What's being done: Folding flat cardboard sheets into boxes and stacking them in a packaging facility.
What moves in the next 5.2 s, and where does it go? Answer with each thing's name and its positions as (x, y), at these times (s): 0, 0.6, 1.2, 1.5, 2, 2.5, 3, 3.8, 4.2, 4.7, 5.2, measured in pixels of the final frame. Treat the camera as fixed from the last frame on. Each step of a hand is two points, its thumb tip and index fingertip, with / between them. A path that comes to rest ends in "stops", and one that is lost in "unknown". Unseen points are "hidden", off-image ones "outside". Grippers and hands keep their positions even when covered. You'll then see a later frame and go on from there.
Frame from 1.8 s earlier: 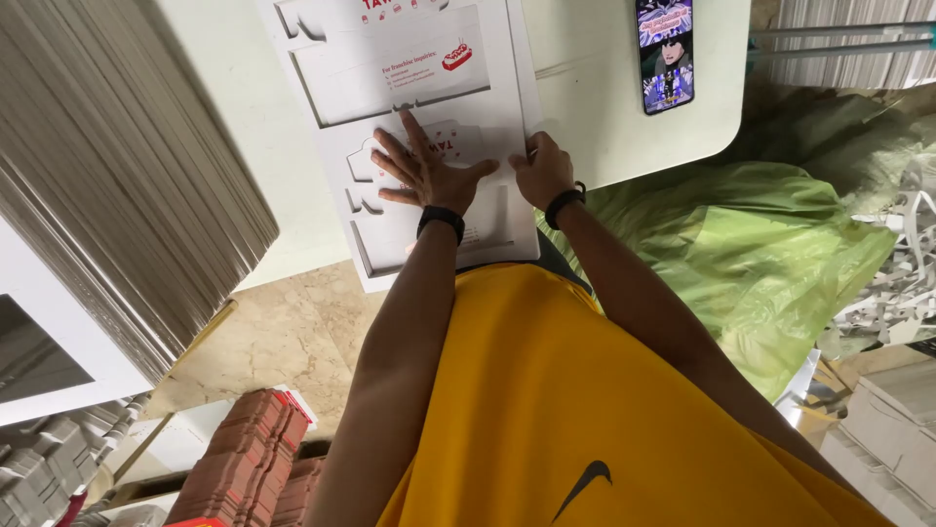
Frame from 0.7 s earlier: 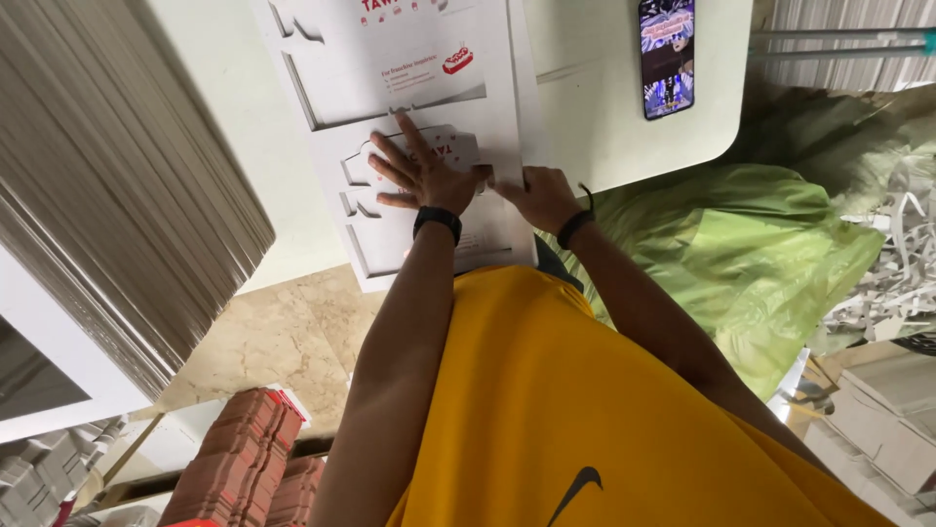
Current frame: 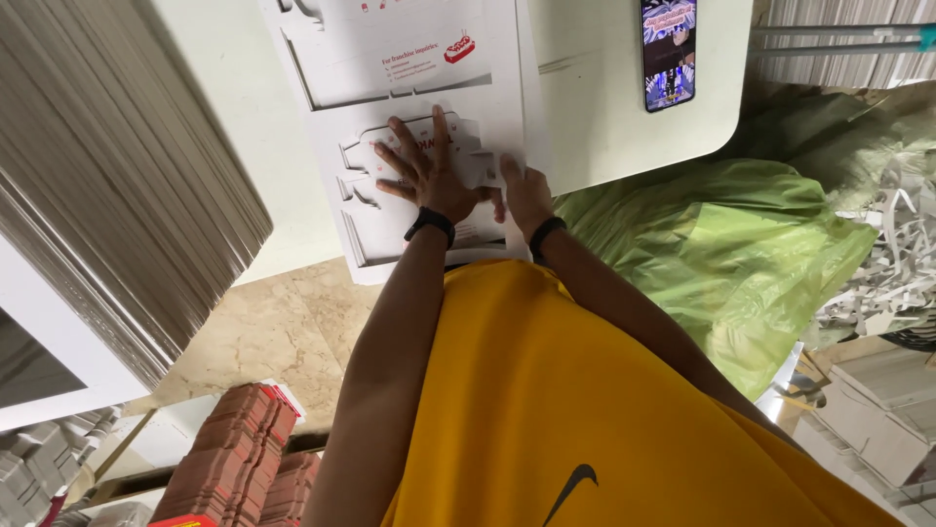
white die-cut cardboard frame: (412, 105) (412, 106) (409, 107) (407, 102) (404, 104) (396, 106) (380, 124) (399, 130) (438, 165) (426, 299) (443, 477)
left hand: (492, 195)/(436, 107) (493, 194)/(438, 108) (473, 138)/(387, 109) (470, 140)/(386, 108) (470, 143)/(387, 109) (446, 158)/(367, 124) (357, 152)/(318, 117) (320, 168)/(301, 119) (343, 187)/(326, 143) (370, 409)/(356, 411) outside
right hand: (505, 158)/(493, 197) (508, 149)/(505, 173) (487, 147)/(512, 145) (487, 116)/(490, 140) (494, 113)/(490, 132) (479, 116)/(477, 127) (439, 159)/(437, 170) (509, 153)/(509, 165) (543, 212)/(543, 210) (548, 243)/(563, 179) (468, 349)/(497, 303)

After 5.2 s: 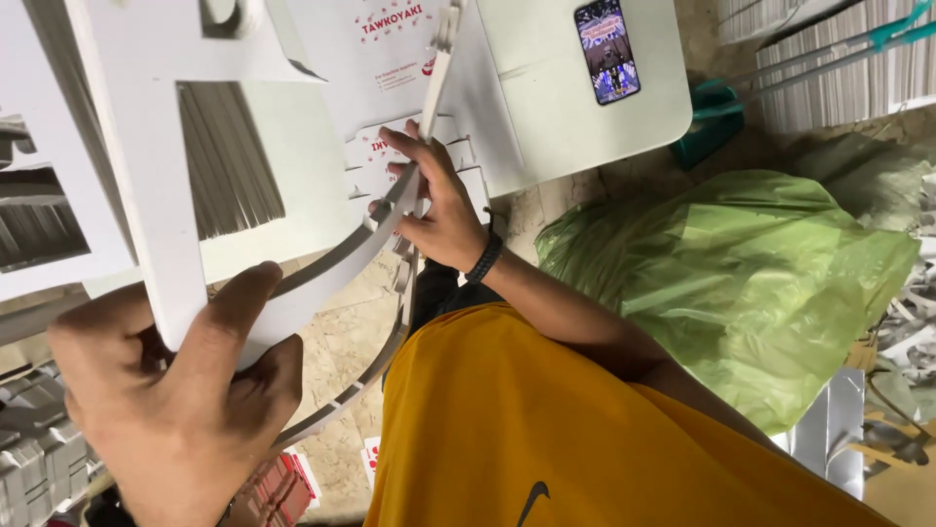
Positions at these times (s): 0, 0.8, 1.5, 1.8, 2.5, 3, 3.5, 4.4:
white die-cut cardboard frame: (314, 271) outside outside outside outside outside outside outside
left hand: (261, 323)/(255, 270) outside outside outside outside outside outside outside
right hand: (375, 207)/(385, 139) (61, 131)/outside outside outside outside/(21, 11) outside/(27, 25) (11, 84)/outside (20, 53)/outside

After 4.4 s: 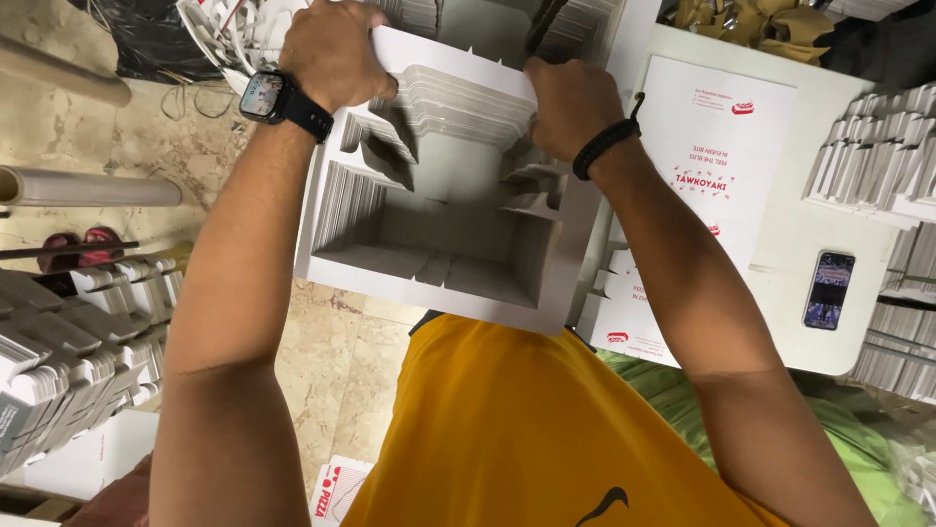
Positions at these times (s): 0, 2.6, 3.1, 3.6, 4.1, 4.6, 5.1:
white die-cut cardboard frame: (461, 64) (715, 314) stops
printed Tawkoyaki cardboard sheet: (709, 168) (658, 190) (656, 198) (649, 206) (656, 234) stops
left hand: (396, 102)/(384, 24) (618, 308)/(598, 277) (613, 301)/(592, 296) (608, 329)/(597, 320) (608, 369)/(586, 332) (623, 343)/(586, 337) (630, 331)/(600, 345)

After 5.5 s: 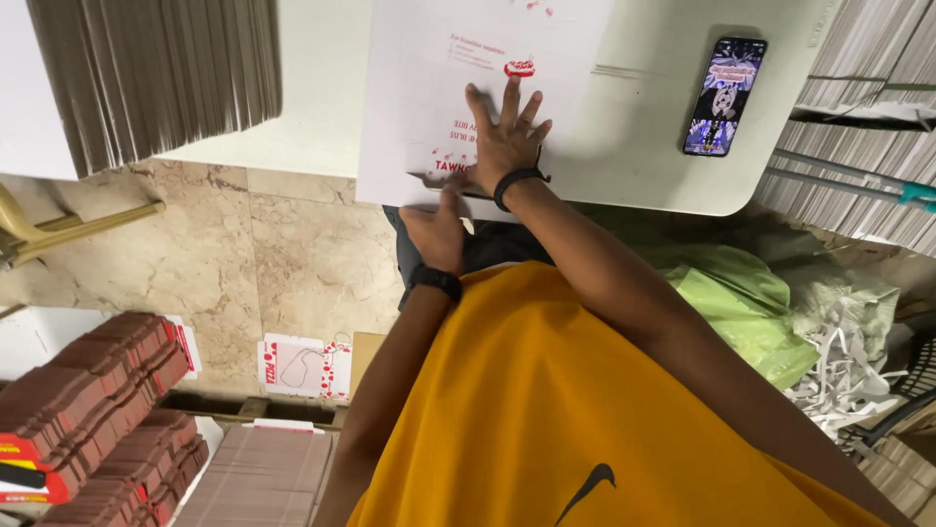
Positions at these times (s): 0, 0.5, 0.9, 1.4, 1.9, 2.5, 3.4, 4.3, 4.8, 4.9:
left hand: (454, 188)/(434, 202) (510, 208)/(502, 190) (545, 197)/(554, 99) (552, 184)/(553, 99) (551, 189)/(553, 99) (537, 191)/(549, 98) (573, 116)/(509, 26) (581, 102)/(505, 29) (564, 113)/(502, 31) (566, 114)/(508, 29)
right hand: (460, 180)/(474, 91) (558, 192)/(575, 197) (550, 181)/(546, 196) (586, 155)/(547, 165) (582, 161)/(549, 175) (573, 148)/(582, 169) (573, 127)/(578, 130) (579, 83)/(587, 87) (572, 114)/(582, 103) (570, 143)/(581, 130)

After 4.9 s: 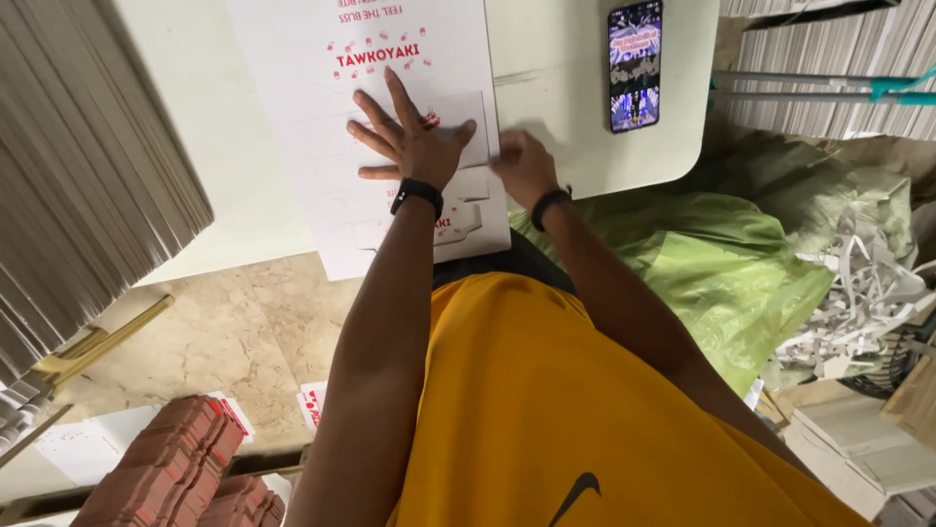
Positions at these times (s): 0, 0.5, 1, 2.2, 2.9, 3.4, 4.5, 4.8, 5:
printed Tawkoyaki cardboard sheet: (382, 86) (386, 86) (388, 90) (389, 87) (385, 83) (387, 86) (411, 91) (418, 94) (420, 95)
left hand: (475, 129)/(385, 70) (492, 194)/(417, 113) (489, 187)/(415, 116) (479, 191)/(416, 118) (454, 158)/(412, 115) (358, 185)/(314, 158) (359, 211)/(321, 191) (351, 179)/(343, 177) (375, 170)/(357, 167)
right hand: (488, 155)/(499, 137) (491, 175)/(500, 165) (475, 175)/(494, 178) (475, 175)/(488, 182) (486, 154)/(479, 177) (491, 155)/(494, 154) (524, 156)/(533, 134) (426, 163)/(433, 167) (380, 179)/(402, 196)

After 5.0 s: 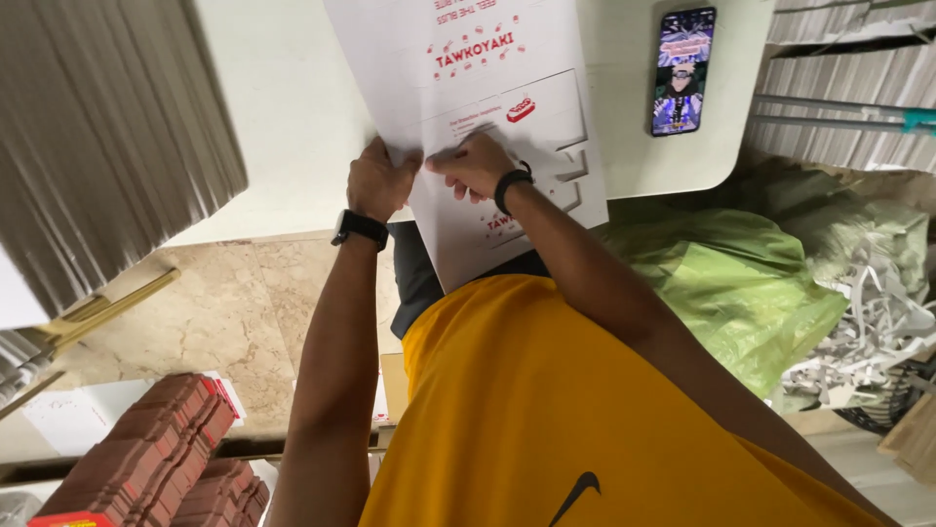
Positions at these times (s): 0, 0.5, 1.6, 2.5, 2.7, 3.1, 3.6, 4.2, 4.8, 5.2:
printed Tawkoyaki cardboard sheet: (477, 85) (493, 72) (488, 77) (489, 63) (486, 63) (489, 60) (489, 61) stops
left hand: (422, 156)/(403, 152) (439, 159)/(419, 157) (433, 204)/(421, 194) (428, 211)/(403, 206) (438, 216)/(413, 213) (453, 202)/(425, 205) (431, 190)/(402, 190) (436, 166)/(421, 173) (431, 153)/(411, 150) (436, 155)/(417, 152)
right hand: (429, 163)/(447, 183) (441, 154)/(445, 168) (445, 197)/(469, 218) (448, 210)/(466, 228) (451, 207)/(461, 223) (454, 209)/(466, 221) (449, 188)/(462, 208) (432, 151)/(446, 172) (438, 170)/(457, 194) (439, 171)/(455, 192)

